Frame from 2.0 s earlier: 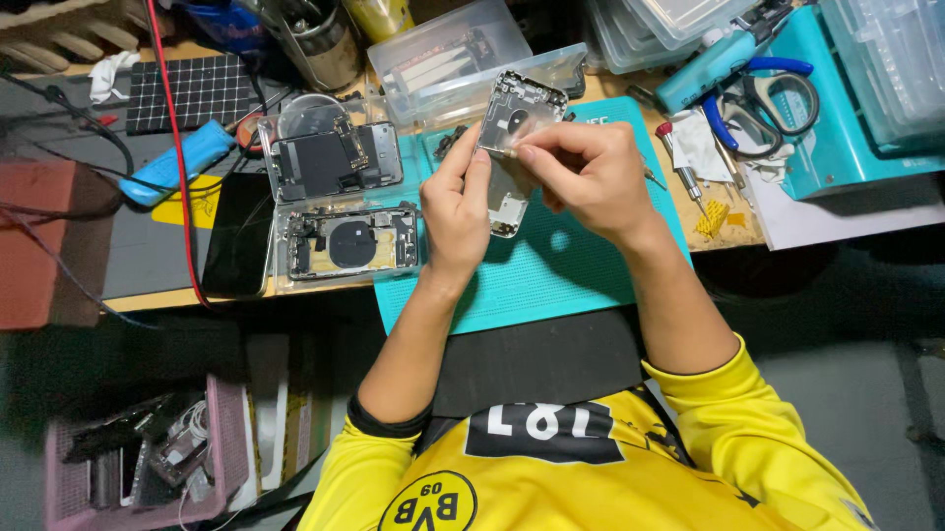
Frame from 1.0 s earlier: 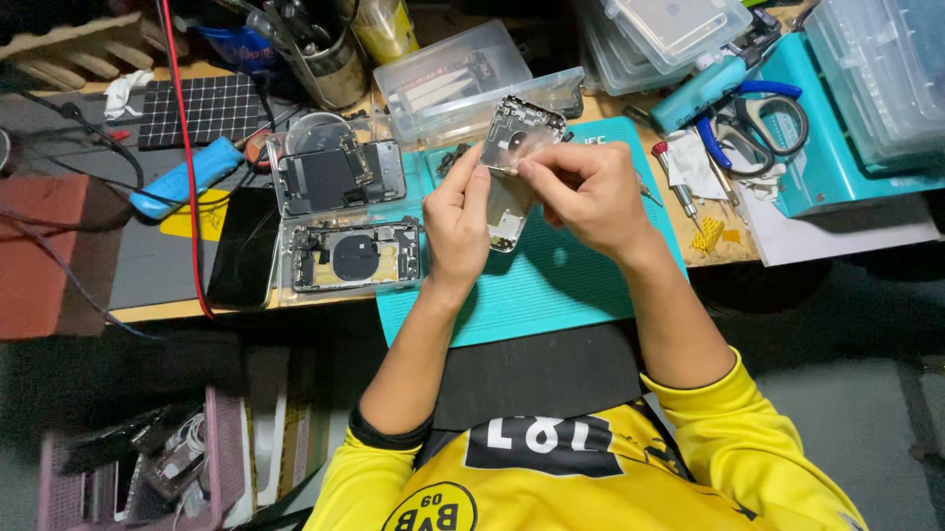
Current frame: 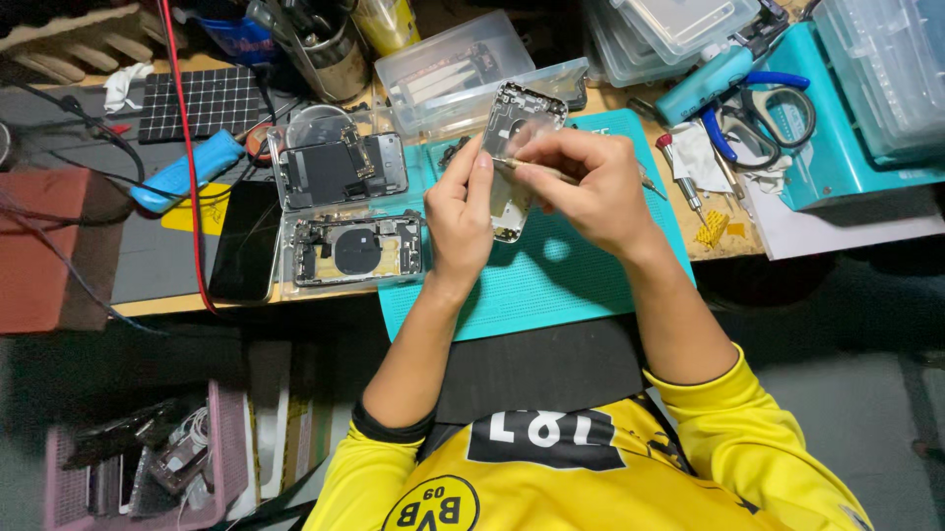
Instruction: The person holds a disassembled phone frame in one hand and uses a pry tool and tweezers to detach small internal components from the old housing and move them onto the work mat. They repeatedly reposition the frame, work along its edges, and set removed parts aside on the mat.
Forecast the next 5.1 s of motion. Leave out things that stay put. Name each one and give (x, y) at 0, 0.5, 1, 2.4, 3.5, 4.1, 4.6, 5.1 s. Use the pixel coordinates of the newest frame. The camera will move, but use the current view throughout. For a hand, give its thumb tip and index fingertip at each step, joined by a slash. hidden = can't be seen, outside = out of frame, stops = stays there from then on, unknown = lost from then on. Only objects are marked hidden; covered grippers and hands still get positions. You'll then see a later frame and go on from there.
silver phone back housing: (515, 159) (519, 159) (520, 153) (410, 116) (497, 130) (521, 142) stops
gold precision screwdriver: (552, 173) (548, 169) (549, 170) (596, 105) (615, 88) (546, 162) (546, 175) (546, 173)
left hand: (485, 156)/(491, 128) (487, 168)/(495, 130) (487, 167)/(494, 128) (427, 160)/(384, 110) (475, 161)/(482, 124) (489, 161)/(493, 128) stops
right hand: (522, 166)/(522, 162) (526, 166)/(525, 163) (530, 175)/(528, 152) (567, 102)/(558, 97) (588, 81)/(589, 85) (527, 169)/(536, 151) (522, 178)/(523, 160) (520, 175)/(524, 158)

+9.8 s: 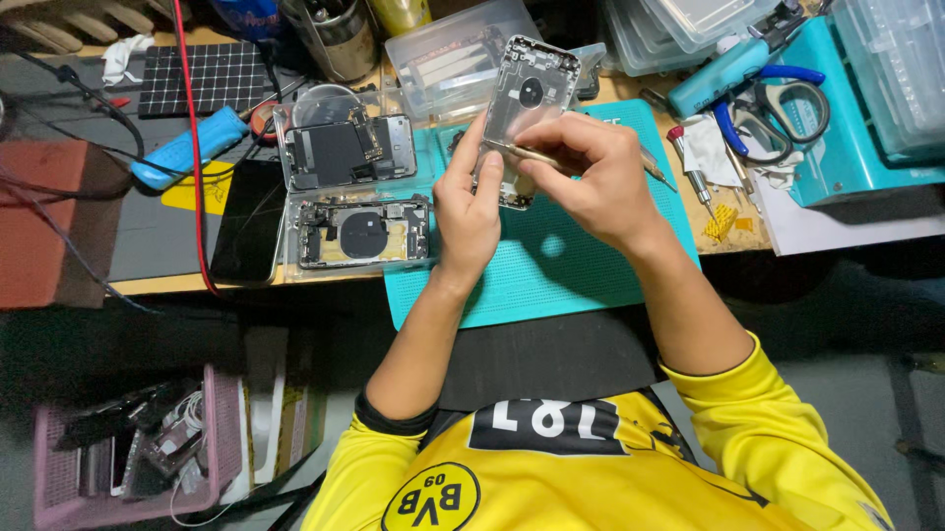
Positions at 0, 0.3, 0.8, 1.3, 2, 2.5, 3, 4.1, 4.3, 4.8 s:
silver phone back housing: (524, 121) (526, 122) (528, 126) (471, 110) (437, 98) (492, 104) (512, 112) (528, 124) stops
gold precision screwdriver: (546, 161) (549, 160) (546, 162) (590, 127) (598, 101) (600, 91) (601, 122) (547, 164) stops
left hand: (495, 154)/(487, 108) (497, 154)/(490, 109) (498, 157)/(495, 112) (452, 146)/(439, 103) (438, 145)/(416, 98) (476, 154)/(466, 105) (492, 166)/(477, 98) (492, 155)/(495, 106) stops
right hand: (527, 160)/(524, 143) (527, 158)/(528, 143) (531, 161)/(527, 145) (588, 130)/(571, 123) (573, 108)/(571, 104) (576, 83)/(576, 91) (590, 122)/(593, 111) (526, 166)/(531, 151) stops

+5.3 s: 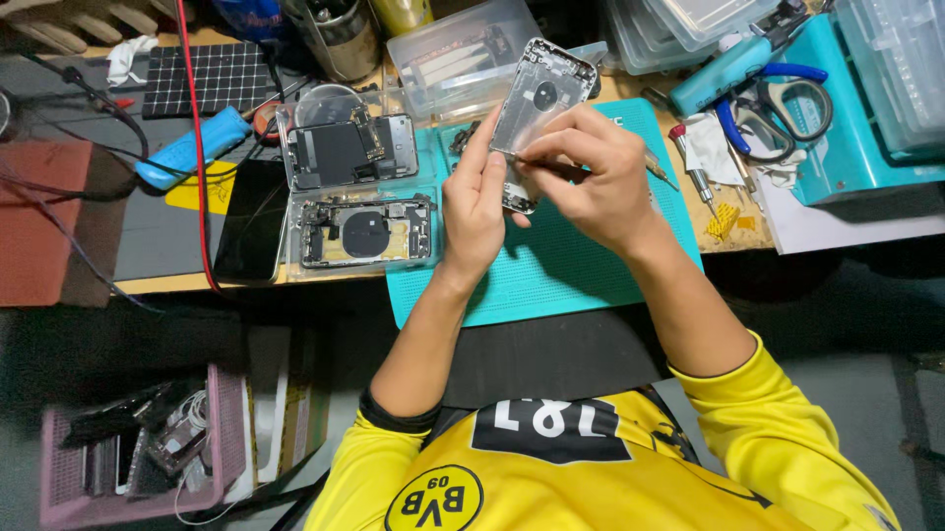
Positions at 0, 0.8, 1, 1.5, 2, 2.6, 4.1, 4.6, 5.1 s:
silver phone back housing: (534, 124) (531, 122) (531, 123) (531, 121) (533, 123) (529, 122) (530, 121) (524, 121) (463, 106)
gold precision screwdriver: (552, 165) (552, 165) (552, 166) (551, 166) (553, 168) (553, 168) (552, 167) (569, 158) (616, 98)
left hand: (496, 154)/(500, 105) (498, 153)/(498, 102) (497, 152)/(498, 103) (497, 153)/(496, 99) (499, 155)/(498, 101) (495, 158)/(494, 105) (496, 155)/(492, 104) (494, 156)/(487, 105) (462, 160)/(425, 103)
right hand: (529, 166)/(530, 150) (526, 166)/(534, 148) (527, 166)/(533, 150) (528, 162)/(532, 151) (528, 167)/(534, 152) (528, 167)/(531, 149) (531, 165)/(529, 149) (551, 156)/(550, 145) (608, 96)/(633, 57)

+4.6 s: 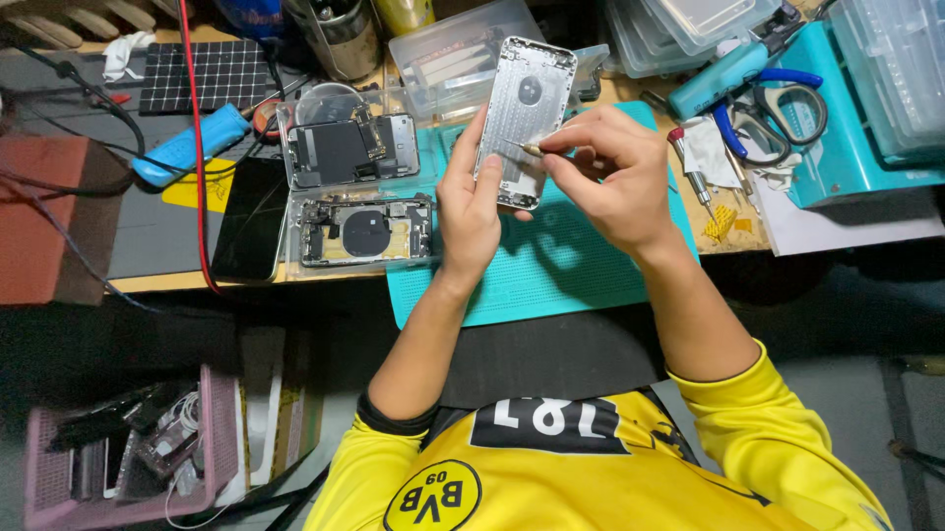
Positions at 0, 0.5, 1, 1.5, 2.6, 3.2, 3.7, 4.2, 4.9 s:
silver phone back housing: (524, 122) (463, 107) (458, 106) (462, 105) (500, 93) (536, 98) stops
gold precision screwdriver: (569, 159) (616, 101) (611, 102) (598, 96) (618, 105) (560, 163) stops
left hand: (494, 157)/(487, 106) (462, 160)/(425, 104) (456, 161)/(416, 100) (462, 159)/(421, 98) (483, 151)/(462, 100) (496, 159)/(491, 108) (498, 160)/(492, 109) (499, 160)/(493, 107) (511, 171)/(491, 106)
right hand: (551, 158)/(550, 146) (608, 98)/(633, 60) (600, 91)/(609, 61) (571, 85)/(586, 83) (604, 102)/(606, 96) (537, 162)/(543, 149) stops

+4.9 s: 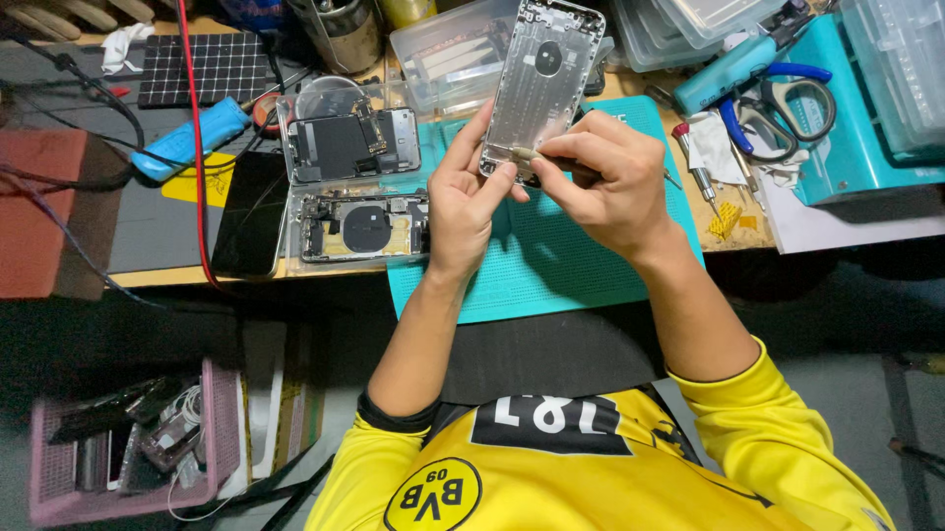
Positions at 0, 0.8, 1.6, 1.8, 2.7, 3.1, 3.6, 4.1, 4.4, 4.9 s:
left hand: (513, 166)/(493, 100) (496, 153)/(495, 100) stops

